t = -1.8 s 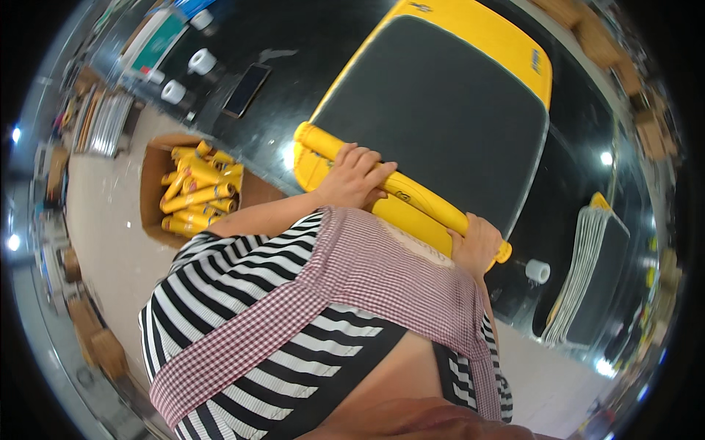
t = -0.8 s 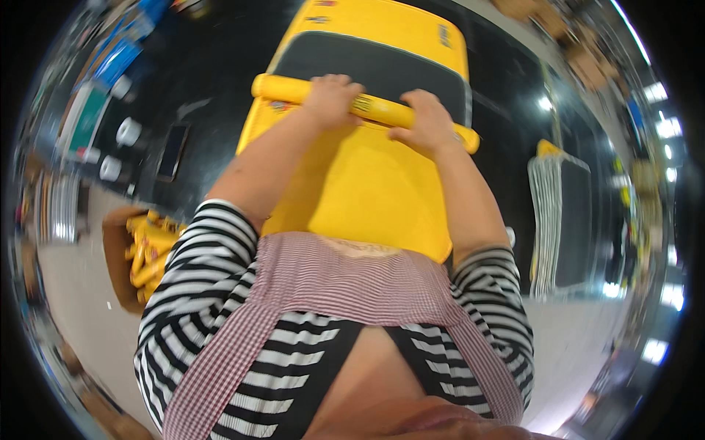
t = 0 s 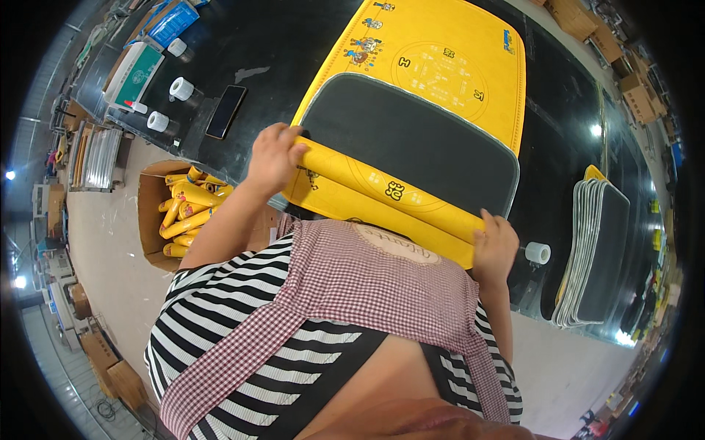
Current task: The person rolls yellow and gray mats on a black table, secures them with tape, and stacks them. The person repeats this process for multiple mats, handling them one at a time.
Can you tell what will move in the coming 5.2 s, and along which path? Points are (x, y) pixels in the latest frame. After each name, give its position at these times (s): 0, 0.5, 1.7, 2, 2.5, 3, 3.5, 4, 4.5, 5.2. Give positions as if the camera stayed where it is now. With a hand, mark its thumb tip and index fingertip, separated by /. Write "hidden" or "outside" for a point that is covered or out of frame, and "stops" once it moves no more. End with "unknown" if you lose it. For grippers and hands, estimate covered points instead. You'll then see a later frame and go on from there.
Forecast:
yellow and gray mat: (402, 167) (400, 177) (432, 134) (439, 137) (435, 171) (397, 170) (387, 177) (394, 178) (397, 172) (401, 130)
roll of clear tape: (538, 253) (538, 253) (538, 253) (538, 253) (541, 246) (426, 172) (414, 212) (395, 211) (396, 201) (419, 146)
left hand: (306, 149)/(306, 133) (296, 148)/(290, 131) (407, 153)/(419, 117) (402, 146)/(415, 114) (385, 173)/(404, 145) (399, 197)/(407, 144) (427, 158)/(425, 155) (381, 170)/(385, 160) (371, 186)/(389, 167) (395, 122)/(401, 111)
right hand: (472, 233)/(482, 212) (481, 247)/(496, 232) (495, 130)/(499, 125) (554, 222)/(558, 219) (543, 246)/(540, 240) (420, 168)/(420, 162) (402, 195)/(441, 142) (409, 202)/(418, 149) (418, 187)/(422, 141) (414, 143)/(421, 120)

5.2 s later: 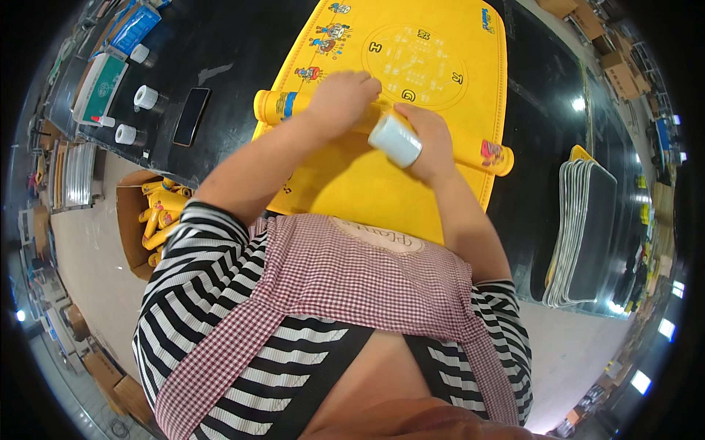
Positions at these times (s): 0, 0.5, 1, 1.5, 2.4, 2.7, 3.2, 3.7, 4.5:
yellow and gray mat: (374, 123) (391, 90) (374, 123) (396, 61) (113, 174) (123, 230) (151, 243) (151, 243) hidden
yellow and gray mat: (394, 93) (394, 93) (394, 93) (394, 93) (394, 93) (394, 93) (394, 107) (401, 108) (351, 70)
roll of clear tape: (395, 141) (421, 71) (406, 136) (419, 63) (521, 223) (515, 219) (528, 219) (527, 230) (527, 230)
left hand: (369, 112)/(375, 100) (379, 106)/(385, 78) (374, 115)/(378, 95) (395, 83)/(395, 50) (152, 130)/(150, 126) (122, 207)/(111, 230) (281, 148)/(268, 138) (285, 156)/(285, 126) (392, 228)/(399, 195)
right hand: (390, 135)/(396, 109) (408, 92)/(411, 66) (396, 139)/(398, 109) (417, 66)/(413, 54) (527, 219)/(523, 214) (524, 215)/(516, 218) (541, 215)/(529, 219) (489, 186)/(494, 176) outside

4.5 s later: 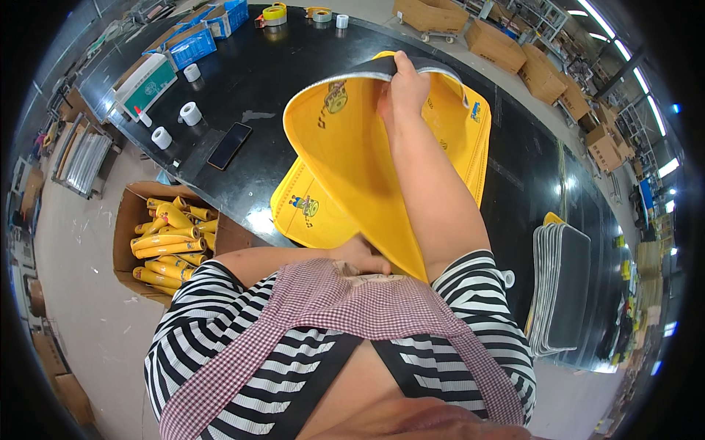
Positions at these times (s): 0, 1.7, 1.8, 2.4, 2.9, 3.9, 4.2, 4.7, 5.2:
yellow and gray mat: (369, 143) (556, 59) (452, 62) (393, 169) (402, 166) (387, 183) stops
left hand: (392, 264)/(400, 240) outside (313, 27)/(326, 25) (299, 230)/(311, 225) (329, 189)/(326, 188) (328, 233)/(338, 224) (327, 232)/(337, 226) (338, 217)/(332, 214) (313, 212)/(324, 211)
right hand: (401, 56)/(403, 59) (601, 72)/(587, 61) (578, 109)/(569, 97) (458, 246)/(463, 229) (472, 280)/(462, 259) (402, 269)/(402, 254) (400, 270)/(397, 259) (409, 254)/(414, 255) (420, 274)/(418, 264)

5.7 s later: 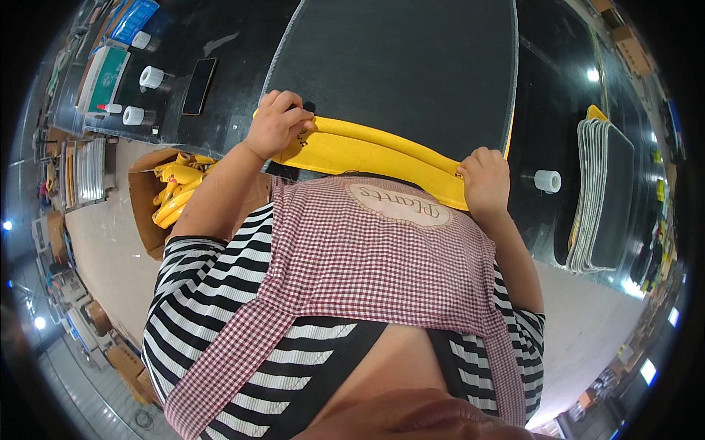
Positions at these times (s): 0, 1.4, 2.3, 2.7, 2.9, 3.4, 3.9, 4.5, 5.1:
yellow and gray mat: (394, 68) (423, 25) outside outside outside (399, 83) (391, 89) (406, 66) (411, 50)
left hand: (311, 124)/(308, 115) (382, 27)/(368, 2) (408, 14)/(401, 7) (407, 24)/(399, 8) (403, 33)/(398, 15) (360, 149)/(362, 124) (337, 163)/(354, 144) (379, 88)/(379, 54) (345, 15)/(319, 5)
right hand: (462, 168)/(465, 164) (476, 105)/(484, 89) (485, 48)/(494, 43) (478, 51)/(487, 41) (478, 60)/(488, 51) (451, 181)/(467, 167) (455, 200)/(468, 183) (481, 127)/(486, 112) (432, 114)/(443, 89)

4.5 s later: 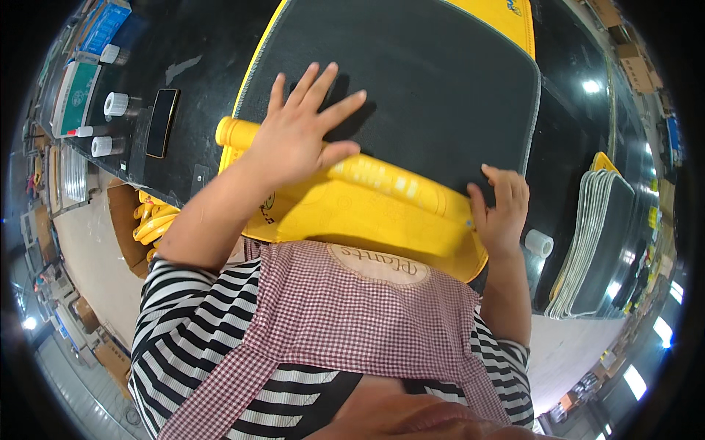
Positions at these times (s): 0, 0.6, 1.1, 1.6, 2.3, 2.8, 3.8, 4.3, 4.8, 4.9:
yellow and gray mat: (391, 115) (400, 94) (397, 89) (392, 128) (380, 155) (379, 165) (390, 171) (396, 172) (395, 169) (399, 164)
left hand: (354, 149)/(358, 100) (322, 37)/(292, 23) (313, 37)/(274, 24) (255, 66)/(295, 82) (330, 96)/(347, 128) (334, 114)/(349, 136) (330, 98)/(343, 121) (336, 110)/(348, 127) (304, 63)/(335, 76) (260, 59)/(309, 62)
right hand: (472, 192)/(481, 176) (416, 178)/(434, 149) (416, 178)/(436, 150) (421, 214)/(429, 184) (419, 225)/(429, 214) (413, 227)/(427, 219) (410, 213)/(419, 219) (414, 210)/(420, 217) (412, 221)/(423, 217) (412, 229)/(423, 217)

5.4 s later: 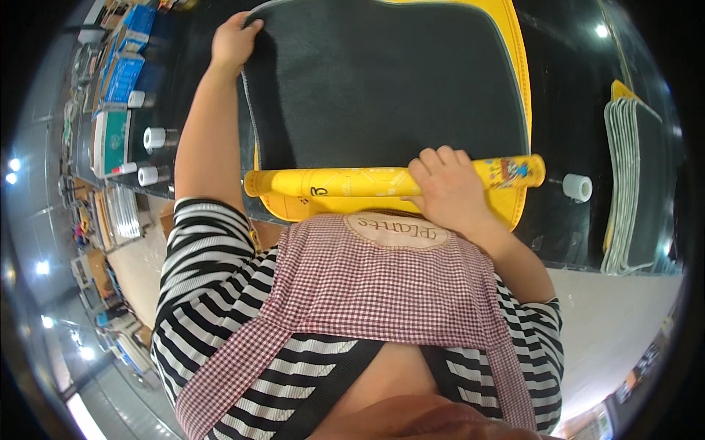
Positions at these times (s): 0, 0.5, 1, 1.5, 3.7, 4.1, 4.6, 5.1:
yellow and gray mat: (383, 115) (378, 114) (366, 127) (367, 123) (372, 109) (373, 119) (380, 118) (383, 128)
left hand: (260, 26)/(259, 20) (279, 47)/(266, 36) (352, 203)/(347, 167) (360, 193)/(340, 153) (357, 164)/(357, 130) (355, 179)/(352, 145) (346, 179)/(349, 150) (351, 201)/(352, 162)
right hand: (413, 194)/(418, 172) (390, 202)/(397, 168) (416, 200)/(406, 167) (424, 188)/(417, 155) (428, 158)/(438, 128) (450, 177)/(456, 145) (448, 184)/(453, 157) (437, 201)/(452, 170)

